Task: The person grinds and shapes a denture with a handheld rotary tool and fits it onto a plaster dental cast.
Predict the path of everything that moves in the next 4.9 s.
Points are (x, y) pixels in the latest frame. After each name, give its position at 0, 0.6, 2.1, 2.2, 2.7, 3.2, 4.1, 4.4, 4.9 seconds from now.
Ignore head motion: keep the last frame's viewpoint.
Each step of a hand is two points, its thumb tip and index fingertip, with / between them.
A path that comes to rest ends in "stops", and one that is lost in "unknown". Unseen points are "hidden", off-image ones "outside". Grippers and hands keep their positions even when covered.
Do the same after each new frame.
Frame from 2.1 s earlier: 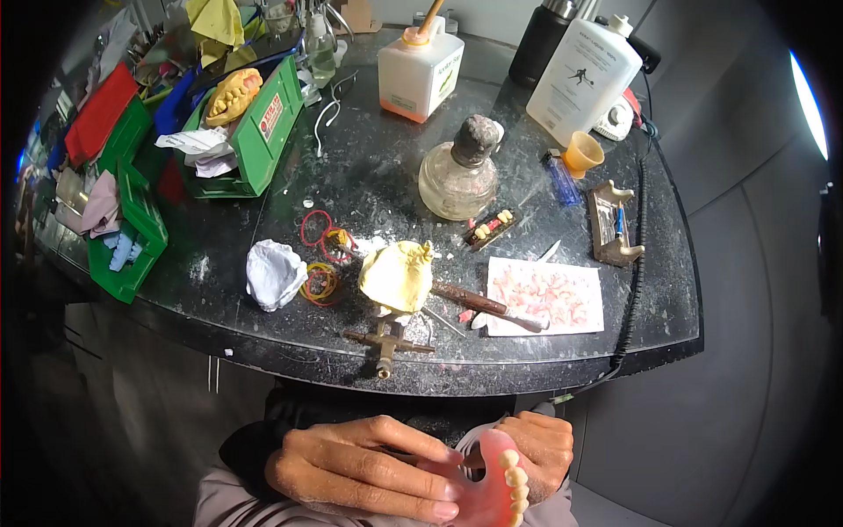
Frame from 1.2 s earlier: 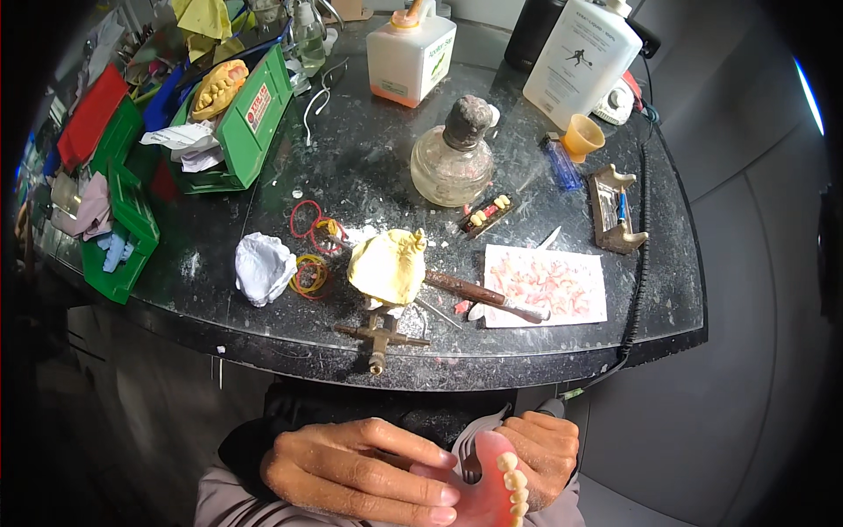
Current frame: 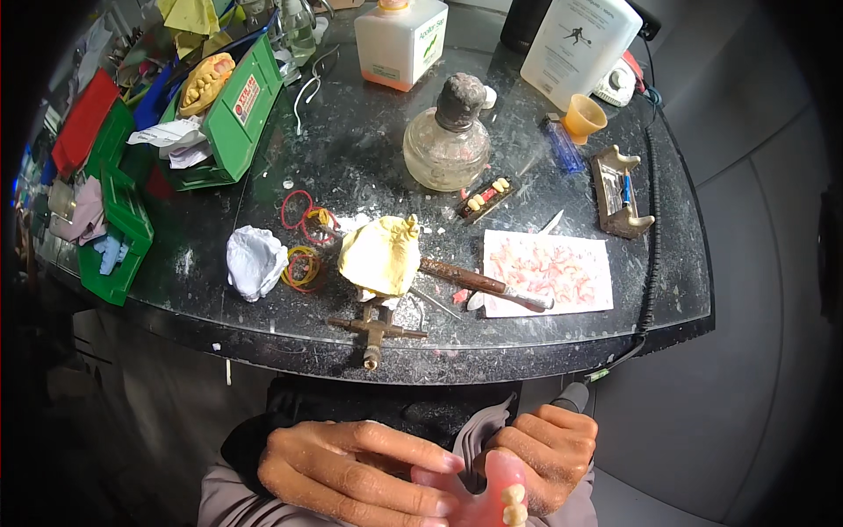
pink denture with white teeth: (489, 502) (492, 503) (488, 488) stops
corded handheld rotary tool: (569, 402) (562, 402) (560, 399) (561, 400) (551, 401) (555, 407) (551, 401) (556, 398) (560, 395)
left hand: outside/(435, 526) outside/(436, 522) (400, 519)/(433, 515) (399, 518)/(431, 516) outside/(430, 510) outside/(439, 512) (396, 522)/(427, 512) (398, 519)/(431, 511) (391, 525)/(433, 513)
right hand: (490, 490)/(498, 460) (493, 477)/(482, 438) (488, 477)/(492, 436) (489, 477)/(491, 436) (481, 472)/(489, 434) (467, 464)/(476, 427) (485, 478)/(483, 430) (488, 476)/(486, 431) (494, 477)/(499, 433)

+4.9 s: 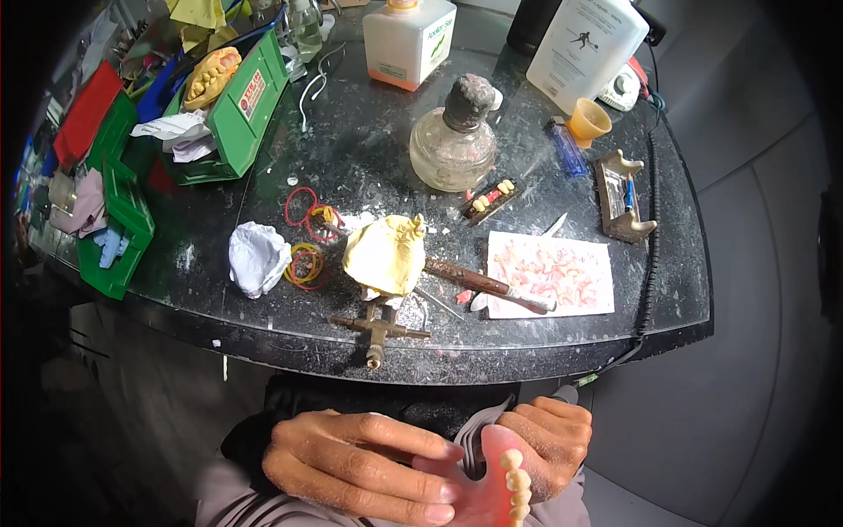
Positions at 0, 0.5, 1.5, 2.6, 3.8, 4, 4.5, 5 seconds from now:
pink denture with white teeth: (491, 487) (492, 494) (438, 458) (446, 451) (444, 459) (447, 457) (448, 466) (446, 477)
corded handheld rotary tool: (561, 398) (559, 403) (563, 454) (572, 450) (571, 452) (577, 446) stops
left hand: (391, 526)/(435, 515) outside/(439, 520) (376, 496)/(400, 505) (398, 487)/(411, 501) (398, 495)/(405, 501) (400, 494)/(403, 496) (411, 485)/(403, 496) (417, 477)/(393, 503)
right hand: (494, 479)/(500, 435) (498, 489)/(500, 454) (474, 500)/(529, 451) (476, 490)/(537, 454) (474, 498)/(530, 447) (494, 490)/(535, 442) (499, 489)/(546, 447) (474, 493)/(547, 455)

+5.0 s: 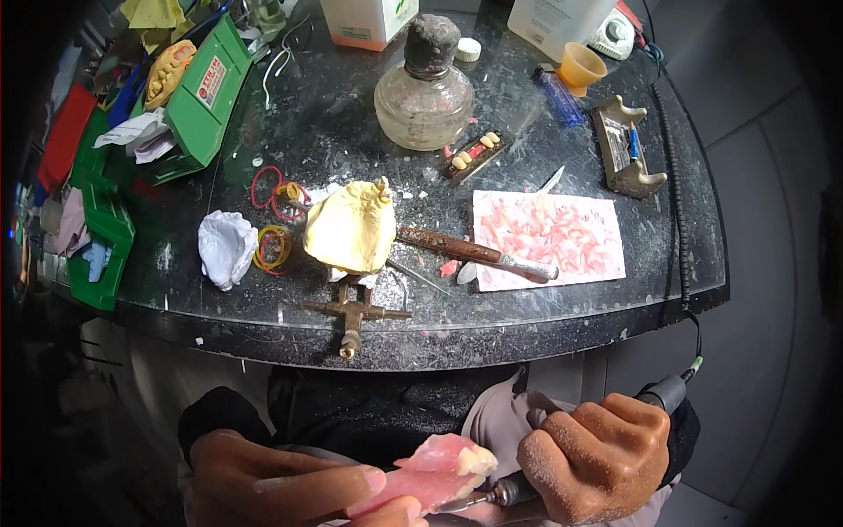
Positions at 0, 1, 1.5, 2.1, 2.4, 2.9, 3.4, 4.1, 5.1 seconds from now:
pink denture with white teeth: (433, 480) (437, 476) (442, 470) (448, 472) (444, 499) (465, 452) (493, 448) (439, 490) (410, 478)
corded handheld rotary tool: (589, 445) (597, 441) (614, 438) (625, 435) (639, 442) (599, 467) (629, 468) (585, 439) (586, 444)
left hand: (400, 480)/(376, 507) (395, 473)/(390, 491) (402, 504)/(387, 488) (378, 507)/(375, 521) (379, 517)/outside (382, 472)/(434, 383) (424, 467)/(453, 361) (407, 500)/(412, 471) (395, 486)/(377, 464)
right hand: (470, 493)/(551, 451) (478, 485)/(569, 451) (491, 481)/(582, 437) (491, 495)/(594, 431) (538, 512)/(614, 431) outside/(545, 427) (547, 486)/(562, 422) (464, 480)/(539, 431) (450, 468)/(543, 443)

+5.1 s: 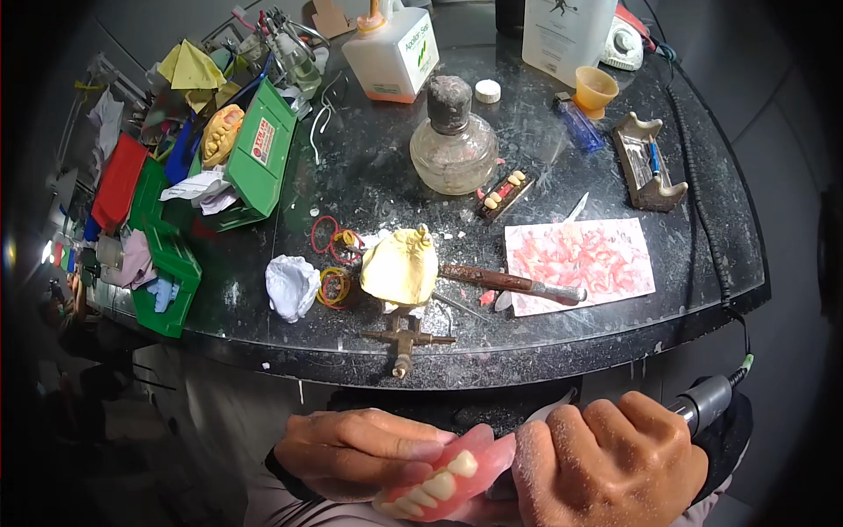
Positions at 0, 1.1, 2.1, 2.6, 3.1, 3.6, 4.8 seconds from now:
pink denture with white teeth: (448, 477) (467, 478) (452, 470) (442, 478) stops
left hand: (434, 484)/(420, 463) (442, 486)/(440, 472) (435, 485)/(427, 461) (449, 474)/(420, 455) (410, 471)/(423, 443) (442, 433)/(400, 451) (493, 426)/(418, 447)
right hand: (482, 469)/(568, 449) (569, 436)/(576, 420) (482, 477)/(586, 437) (499, 455)/(574, 431) (489, 457)/(567, 434) (480, 455)/(564, 438) (486, 451)/(574, 438)

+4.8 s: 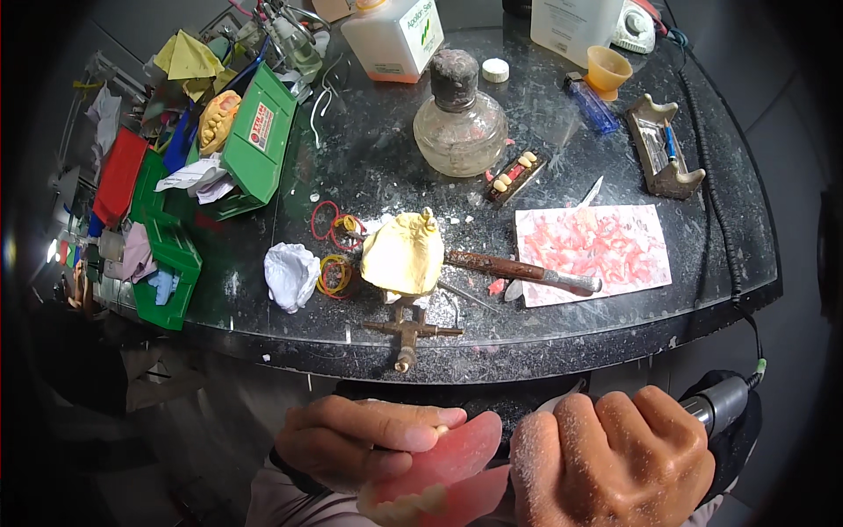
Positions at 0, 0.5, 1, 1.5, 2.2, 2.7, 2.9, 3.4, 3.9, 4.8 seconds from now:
pink denture with white teeth: (439, 477) (425, 465) (484, 458) (519, 484) (521, 494) (516, 493) (516, 496) (505, 484) (504, 469) (479, 473)
corded handheld rotary tool: (613, 453) (611, 447) (616, 437) (609, 420) (600, 398) (600, 397) (601, 397) (600, 439) (596, 489) (598, 464)
left hand: (493, 426)/(413, 448) (449, 452)/(398, 448) (466, 483)/(420, 470) outside/(451, 521) outside outside outside outside (488, 502)/(478, 434) outside/(503, 382)
right hand: (484, 454)/(577, 442) (477, 457)/(574, 434) (481, 472)/(568, 432) (517, 470)/(524, 413) (520, 485)/(519, 446) (529, 485)/(525, 448) (534, 486)/(532, 447) (518, 465)/(541, 435) (513, 467)/(534, 419) (493, 452)/(509, 396)

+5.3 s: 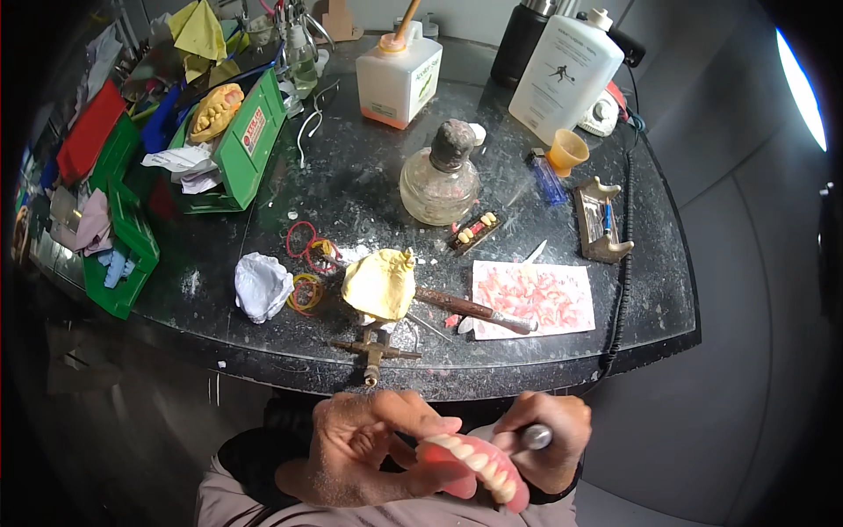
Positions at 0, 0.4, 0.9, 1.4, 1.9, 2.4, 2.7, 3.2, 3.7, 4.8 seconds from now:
pink denture with white teeth: (474, 470) (474, 470) (466, 477) (456, 476) (451, 479) (449, 481) (445, 481) (440, 478) (443, 484) (439, 487)
corded handheld rotary tool: (535, 436) (502, 439) (491, 441) (484, 446) (482, 452) (483, 455) (478, 455) (473, 453) (478, 456) (476, 461)
left hand: (444, 483)/(449, 426) (438, 512)/(432, 454) (442, 481)/(421, 447) (444, 492)/(428, 451) (434, 515)/(421, 453) (429, 516)/(415, 458) (430, 518)/(412, 459) (429, 504)/(412, 458) (427, 494)/(400, 457) (421, 510)/(405, 469)
right hand: (471, 447)/(510, 433) (456, 481)/(482, 438) (453, 479)/(469, 433) (441, 472)/(469, 441) (445, 479)/(465, 443) (448, 474)/(464, 445) (447, 472)/(462, 443) (444, 474)/(458, 444) (446, 473)/(461, 448) (438, 485)/(457, 450)

